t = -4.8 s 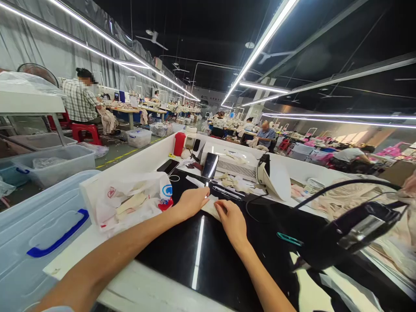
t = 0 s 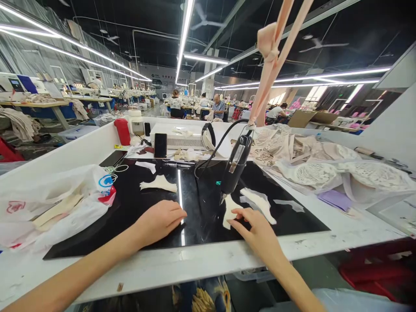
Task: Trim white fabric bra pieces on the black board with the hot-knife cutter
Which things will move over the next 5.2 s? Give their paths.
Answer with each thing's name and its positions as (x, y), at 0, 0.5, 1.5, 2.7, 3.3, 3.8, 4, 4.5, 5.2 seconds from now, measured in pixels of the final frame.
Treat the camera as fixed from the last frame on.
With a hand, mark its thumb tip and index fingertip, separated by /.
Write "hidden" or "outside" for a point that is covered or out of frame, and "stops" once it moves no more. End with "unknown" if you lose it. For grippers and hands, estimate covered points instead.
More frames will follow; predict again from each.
translucent mesh bra piece: hidden hidden (244, 180) (165, 250) (161, 249) (161, 238) (162, 234) (167, 233) (167, 233)
translucent mesh bra piece: hidden hidden hidden hidden hidden hidden hidden (256, 197) (243, 194)
left hand: (183, 217)/(186, 219) (222, 230)/(222, 227) (226, 232)/(224, 226) (176, 227)/(179, 222) (163, 228)/(161, 228) (166, 219)/(166, 219) (168, 217)/(169, 217) (162, 203)/(163, 202) (165, 205)/(163, 205)
right hand: (230, 219)/(231, 217) (234, 216)/(230, 222) (261, 169)/(259, 175) (195, 236)/(192, 231) (185, 240)/(186, 247) (188, 237)/(188, 243) (190, 233)/(189, 240) (225, 224)/(221, 225) (246, 195)/(241, 197)

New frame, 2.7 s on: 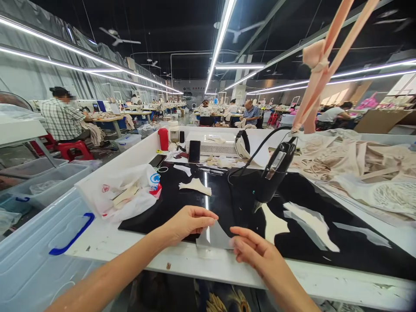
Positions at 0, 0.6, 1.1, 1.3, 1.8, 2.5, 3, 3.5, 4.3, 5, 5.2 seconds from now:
translucent mesh bra piece: (214, 237) (209, 237) (205, 230) (204, 227) (209, 226) stops
translucent mesh bra piece: hidden hidden hidden hidden (309, 211) (289, 207) (323, 207) (307, 215) (233, 247) (219, 230) (219, 230)
left hand: (218, 224)/(218, 221) (205, 223)/(201, 224) (204, 217)/(204, 217) (206, 215)/(206, 216) (202, 201)/(200, 202) (204, 203)/(200, 204) (205, 204)/(201, 205) (210, 208)/(212, 207) (227, 247)/(229, 255) (202, 224)/(196, 230) (201, 221)/(193, 229)
right hand: (237, 236)/(231, 232) (226, 238)/(225, 246) (226, 238)/(226, 244) (228, 235)/(227, 242) (268, 235)/(263, 235) (293, 208)/(286, 210) (349, 201)/(338, 201) (311, 216)/(304, 221) (239, 235)/(234, 237) (245, 230)/(243, 234) (244, 230)/(244, 238)

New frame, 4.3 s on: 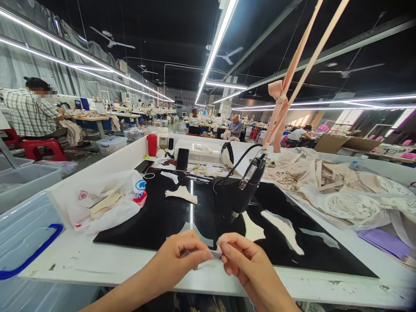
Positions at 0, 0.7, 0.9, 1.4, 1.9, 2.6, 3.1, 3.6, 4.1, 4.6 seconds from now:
translucent mesh bra piece: (216, 254) (204, 238) (204, 238) (201, 238) (193, 243) (199, 252) (202, 247) (199, 238) (197, 232) (193, 229)
left hand: (211, 255)/(212, 263) (188, 232)/(181, 239) (186, 229)/(177, 239) (183, 225)/(175, 241) (184, 225)/(177, 237) (194, 255)/(191, 261) (201, 248)/(200, 247) (202, 237)/(193, 243) (196, 229)/(192, 232) (187, 226)/(185, 229)
right hand: (221, 242)/(217, 244) (227, 237)/(225, 242) (226, 237)/(226, 246) (224, 238)/(228, 254) (226, 244)/(218, 260) (206, 243)/(206, 256) (200, 238)/(204, 253) (205, 228)/(204, 231) (203, 231)/(200, 236) (201, 229)/(195, 227)

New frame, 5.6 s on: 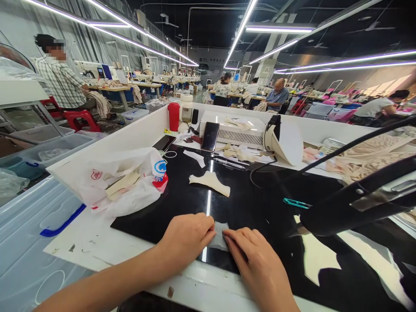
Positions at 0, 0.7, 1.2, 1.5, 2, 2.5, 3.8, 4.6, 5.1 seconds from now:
black hot-knife cutter: (364, 199) (364, 199) (364, 199) (364, 199) (364, 199) (364, 199) (318, 197) (308, 194) (300, 194)
translucent mesh bra piece: (219, 235) (218, 235) (224, 232) (224, 232) (225, 234) (239, 254) stops
left hand: (212, 231)/(208, 235) (211, 231)/(208, 234) (226, 242)/(224, 244) (227, 245)/(226, 244) (229, 245)/(224, 244) (228, 246)/(226, 246) (232, 256)/(228, 257) (228, 254)/(227, 258) (228, 255)/(228, 259)
right hand: (228, 240)/(223, 234) (231, 238)/(223, 235) (231, 238)/(224, 237) (231, 239)/(224, 237) (235, 243)/(228, 239) (260, 244)/(255, 231) (280, 199)/(296, 180) (271, 193)/(288, 180) (265, 193)/(279, 179)

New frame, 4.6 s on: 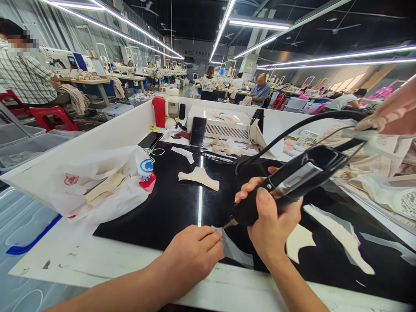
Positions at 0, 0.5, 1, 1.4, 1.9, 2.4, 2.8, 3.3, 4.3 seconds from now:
black hot-knife cutter: (289, 185) (282, 185) (273, 183) (302, 187) (399, 238) (396, 245) (403, 246) outside (399, 243)
left hand: (219, 248)/(218, 252) (219, 249)/(219, 252) (220, 251)/(218, 252) (222, 253)/(219, 251) (223, 257)/(223, 249) (227, 261)/(227, 249) (245, 263)/(243, 265) (246, 260)/(238, 270) (246, 258)/(236, 266)
right hand: (256, 186)/(272, 172) (251, 187)/(264, 171) (244, 186)/(257, 169) (268, 188)/(280, 172) (322, 224)/(332, 200) (312, 224)/(328, 203) (313, 226)/(329, 203) (311, 227)/(326, 221) (315, 228)/(326, 205)

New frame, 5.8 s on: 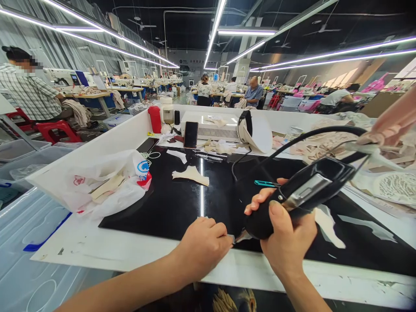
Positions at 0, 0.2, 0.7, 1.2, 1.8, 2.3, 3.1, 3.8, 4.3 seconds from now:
black hot-knife cutter: (299, 197) (295, 198) (301, 192) (282, 189) (235, 169) (230, 169) (219, 168) (214, 168) (209, 168)
left hand: (229, 240)/(222, 247) (229, 238)/(223, 244) (224, 239)/(228, 236) (180, 217)/(188, 208) (185, 221)/(188, 211) (181, 225)/(186, 219) (179, 226)/(184, 219) stops
right hand: (268, 197)/(281, 183) (267, 197)/(279, 183) (272, 193)/(280, 180) (259, 185)/(270, 176) (211, 173)/(228, 164) (208, 172)/(223, 164) (196, 172)/(212, 164) (192, 171)/(206, 165) (189, 170)/(202, 164)

